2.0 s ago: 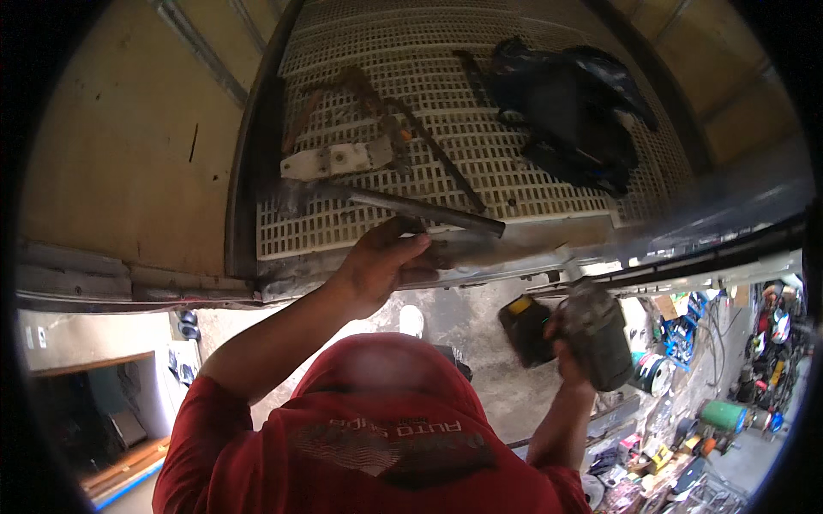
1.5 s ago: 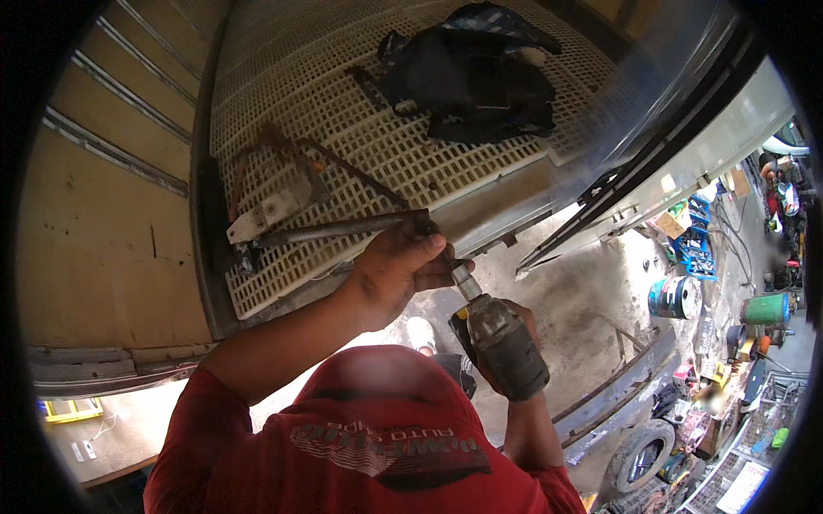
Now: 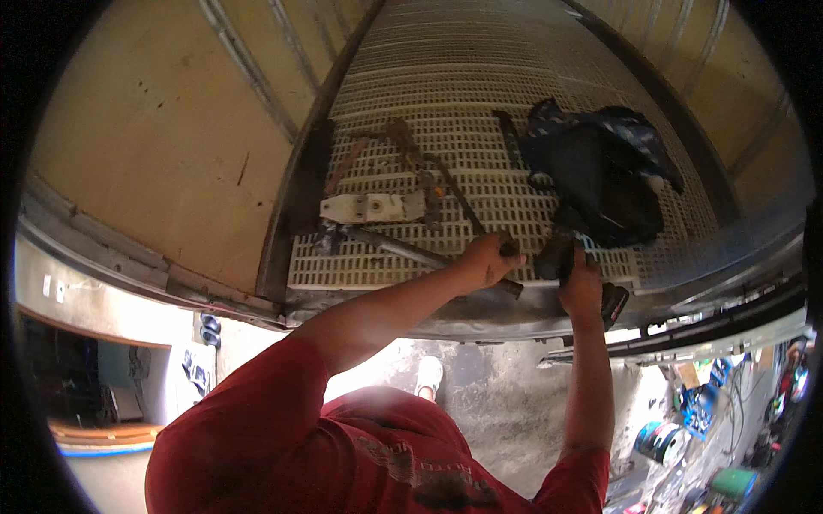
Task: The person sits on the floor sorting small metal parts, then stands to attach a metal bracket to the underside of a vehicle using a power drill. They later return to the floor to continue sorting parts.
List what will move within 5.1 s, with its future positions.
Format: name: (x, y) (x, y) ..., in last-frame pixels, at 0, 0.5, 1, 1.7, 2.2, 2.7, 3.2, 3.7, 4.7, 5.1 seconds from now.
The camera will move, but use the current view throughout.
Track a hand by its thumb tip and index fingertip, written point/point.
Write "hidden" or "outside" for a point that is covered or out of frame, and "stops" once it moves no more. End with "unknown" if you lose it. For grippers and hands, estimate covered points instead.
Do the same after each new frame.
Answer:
white metal hinge bracket: (377, 207) (377, 207) (377, 207) (390, 203) (294, 369) (254, 414) (238, 401) (239, 381) (232, 367) (231, 393)
dark metal bolts: (509, 247) (492, 292) (471, 294) (483, 328) (354, 341) (279, 371) (290, 363) (287, 354) (266, 351) (295, 355)
left hand: (528, 260)/(505, 242) (495, 298)/(496, 295) (471, 296)/(470, 276) (378, 244)/(370, 201) (300, 400)/(289, 377) (244, 437)/(249, 395) (234, 418)/(244, 382) (237, 403)/(220, 369) (235, 396)/(212, 370) (222, 399)/(207, 392)
right hand: (566, 279)/(578, 245) (494, 300)/(493, 287) (464, 300)/(465, 290) (478, 331)/(472, 327) (361, 335)/(350, 349) (273, 368)/(274, 385) (293, 361)/(290, 367) (290, 359)/(283, 361) (266, 354)/(260, 361) (290, 371)/(286, 359)

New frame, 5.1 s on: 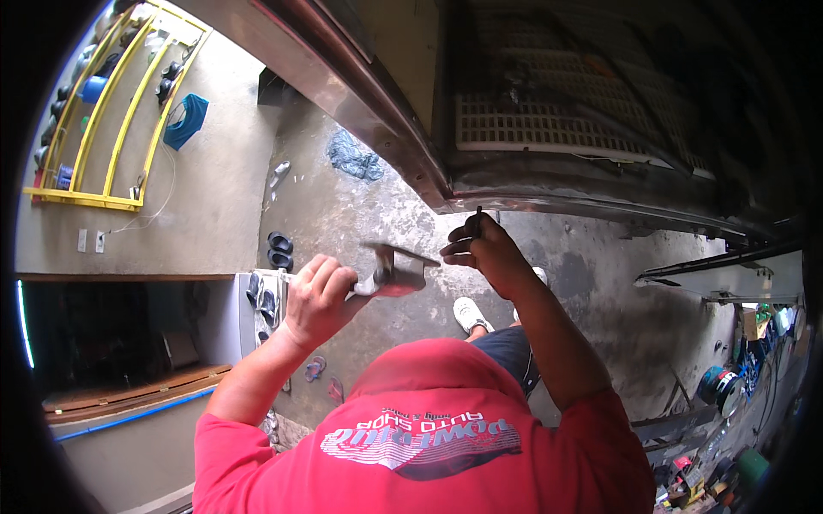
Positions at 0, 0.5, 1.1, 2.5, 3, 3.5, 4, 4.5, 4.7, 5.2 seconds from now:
white metal hinge bracket: (388, 278) (407, 315) (408, 338) (408, 326) (406, 319) (408, 315) (397, 311) (385, 305) (393, 315) (398, 324)
dark metal bolts: (477, 221) (457, 249) (429, 256) (426, 235) (444, 281) (441, 278) (429, 269) (419, 266) (436, 241) (415, 258)
left hand: (366, 291)/(350, 279) (399, 339)/(387, 335) (402, 370)/(404, 312) (391, 355)/(397, 264) (401, 356)/(399, 259) (404, 349)/(405, 248) (399, 347)/(398, 246) (388, 356)/(386, 250) (391, 362)/(395, 258) (393, 371)/(402, 266)
right hand: (468, 244)/(461, 228) (448, 267)/(442, 261) (425, 275)/(416, 274) (413, 261)/(414, 258) (448, 296)/(440, 296) (436, 289)/(426, 283) (432, 289)/(422, 268) (431, 281)/(417, 269) (442, 268)/(429, 250) (430, 287)/(410, 257)

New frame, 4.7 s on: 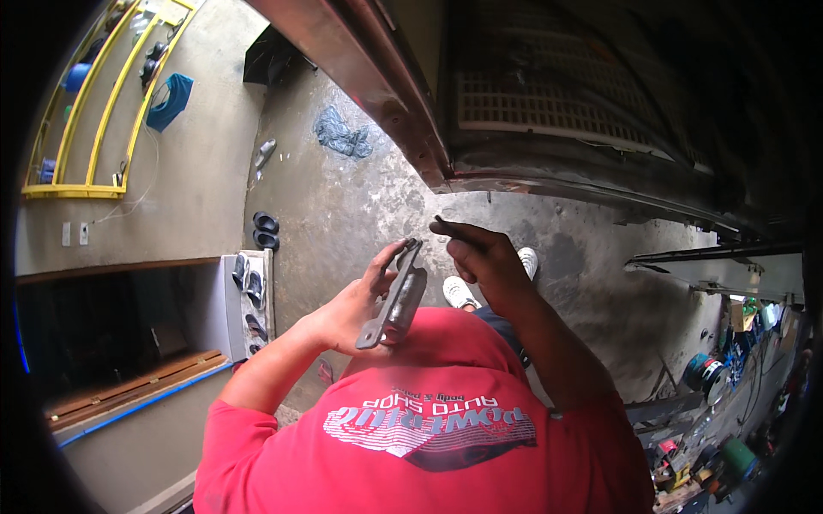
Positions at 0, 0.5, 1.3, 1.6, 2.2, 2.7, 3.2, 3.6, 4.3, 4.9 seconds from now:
white metal hinge bracket: (396, 301) (402, 311) (399, 306) (405, 305) (421, 305) (416, 305) (414, 317) (409, 322) (411, 322) (399, 311)
dark metal bolts: (441, 224) (420, 242) (433, 268) (437, 264) (451, 266) (453, 268) (437, 252) (431, 251) (431, 253) (449, 277)
left hand: (395, 350)/(397, 241) (397, 359)/(406, 249) (393, 356)/(399, 247) (398, 355)/(404, 246) (413, 358)/(422, 248) (409, 360)/(423, 244) (411, 364)/(420, 255) (406, 365)/(417, 257) (405, 367)/(418, 259) (394, 361)/(418, 266)
right hand: (447, 251)/(433, 232) (435, 272)/(415, 240) (452, 288)/(429, 267) (447, 287)/(429, 265) (452, 287)/(440, 264) (459, 287)/(448, 265) (446, 282)/(453, 260) (438, 282)/(448, 261) (439, 283)/(447, 261) (467, 281)/(456, 268)

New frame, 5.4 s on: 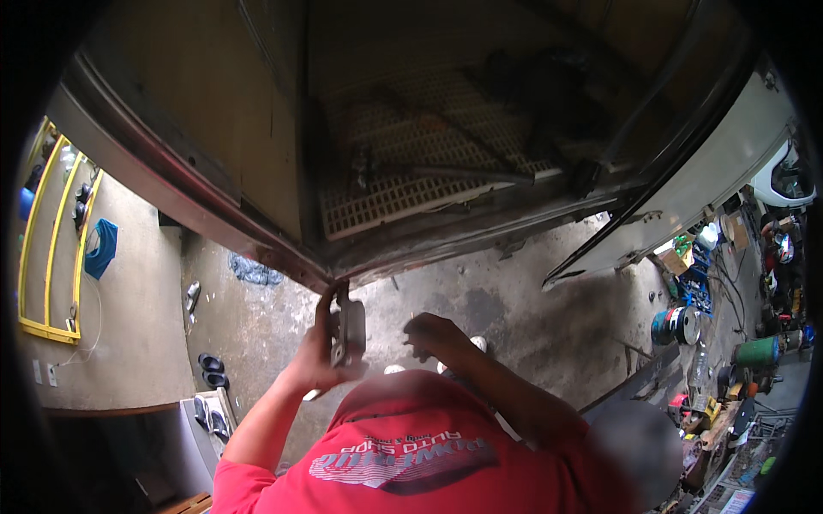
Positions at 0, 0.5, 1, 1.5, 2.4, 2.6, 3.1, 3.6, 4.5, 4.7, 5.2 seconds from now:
white metal hinge bracket: (345, 332) (394, 165) (426, 140) (428, 141) hidden hidden hidden hidden hidden hidden hidden
dark metal bolts: (410, 338) (541, 330) (573, 359) (572, 342) (656, 354) (666, 338) (696, 315) hidden hidden hidden hidden
left hand: (361, 367)/(329, 285) (400, 186)/(396, 122) (419, 157)/(443, 119) (421, 156)/(445, 115) (424, 119)/(411, 110) (461, 159)/(448, 152) (650, 269)/(638, 273) (724, 257)/(719, 260) (804, 315)/(802, 315) (798, 300)/(797, 303) (749, 303)/(744, 302)
right hand: (411, 338)/(406, 333) (545, 326)/(540, 321) (569, 357)/(567, 356) (567, 339)/(565, 338) (654, 351)/(650, 351) (664, 336)/(660, 336) (695, 312)/(692, 313) (675, 383)/(671, 387) (723, 404)/(721, 406) (717, 390)/(714, 392) (749, 349)/(746, 353)

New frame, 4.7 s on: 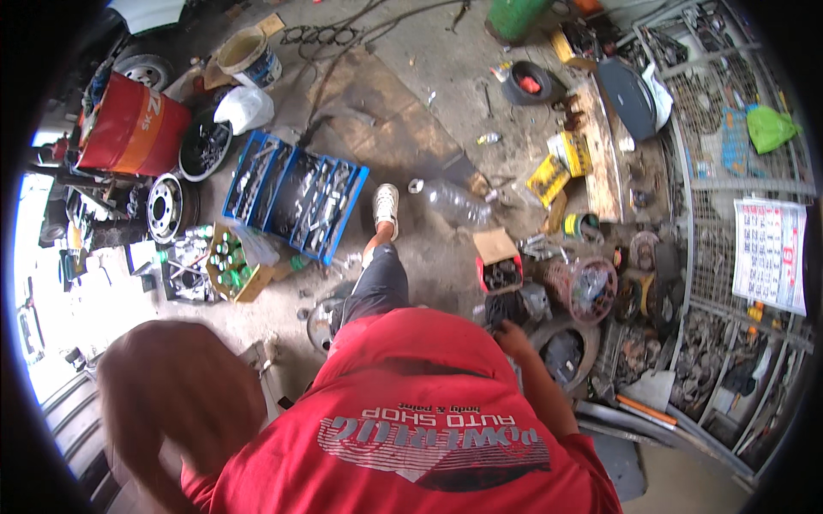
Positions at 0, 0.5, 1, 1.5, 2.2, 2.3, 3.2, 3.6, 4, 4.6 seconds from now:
left hand: (193, 512)/(207, 480) (344, 156)/(343, 160) (383, 11)/(385, 15) outside outside outside outside outside outside outside
right hand: (495, 332)/(498, 328) (491, 156)/(495, 165) (508, 25)/(504, 34) outside outside outside outside outside outside outside

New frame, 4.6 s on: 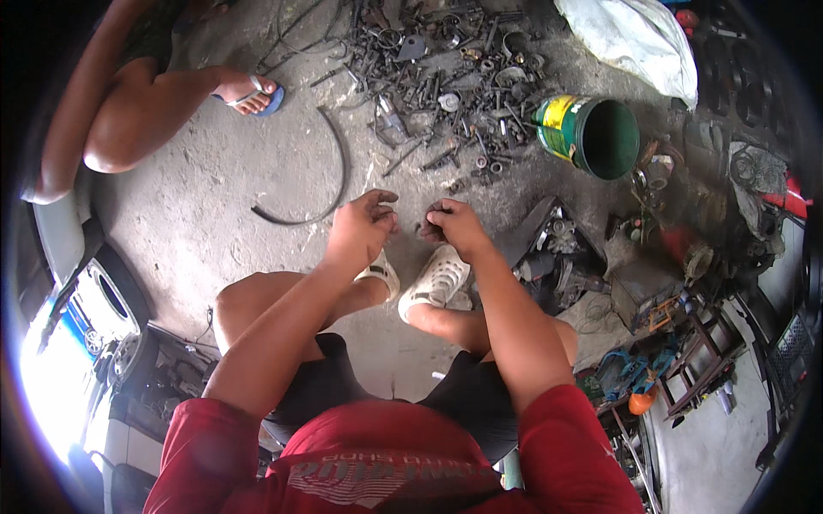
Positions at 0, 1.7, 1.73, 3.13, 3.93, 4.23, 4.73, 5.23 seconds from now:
dark metal bolts: (435, 221) (411, 130) (409, 128) (407, 130) (427, 146) (423, 158) (427, 150) (422, 141)
left hand: (388, 221)/(390, 203) (374, 139)/(382, 124) (374, 138)/(381, 121) (409, 144)/(409, 129) (416, 155)/(421, 161) (406, 148)/(410, 164) (400, 149)/(396, 151) (410, 154)/(408, 143)
right hand: (428, 218)/(425, 217) (421, 133)/(416, 114) (420, 134)/(415, 115) (427, 130)/(435, 128) (430, 152)/(435, 141) (426, 167)/(423, 151) (434, 163)/(432, 142) (437, 155)/(442, 132)

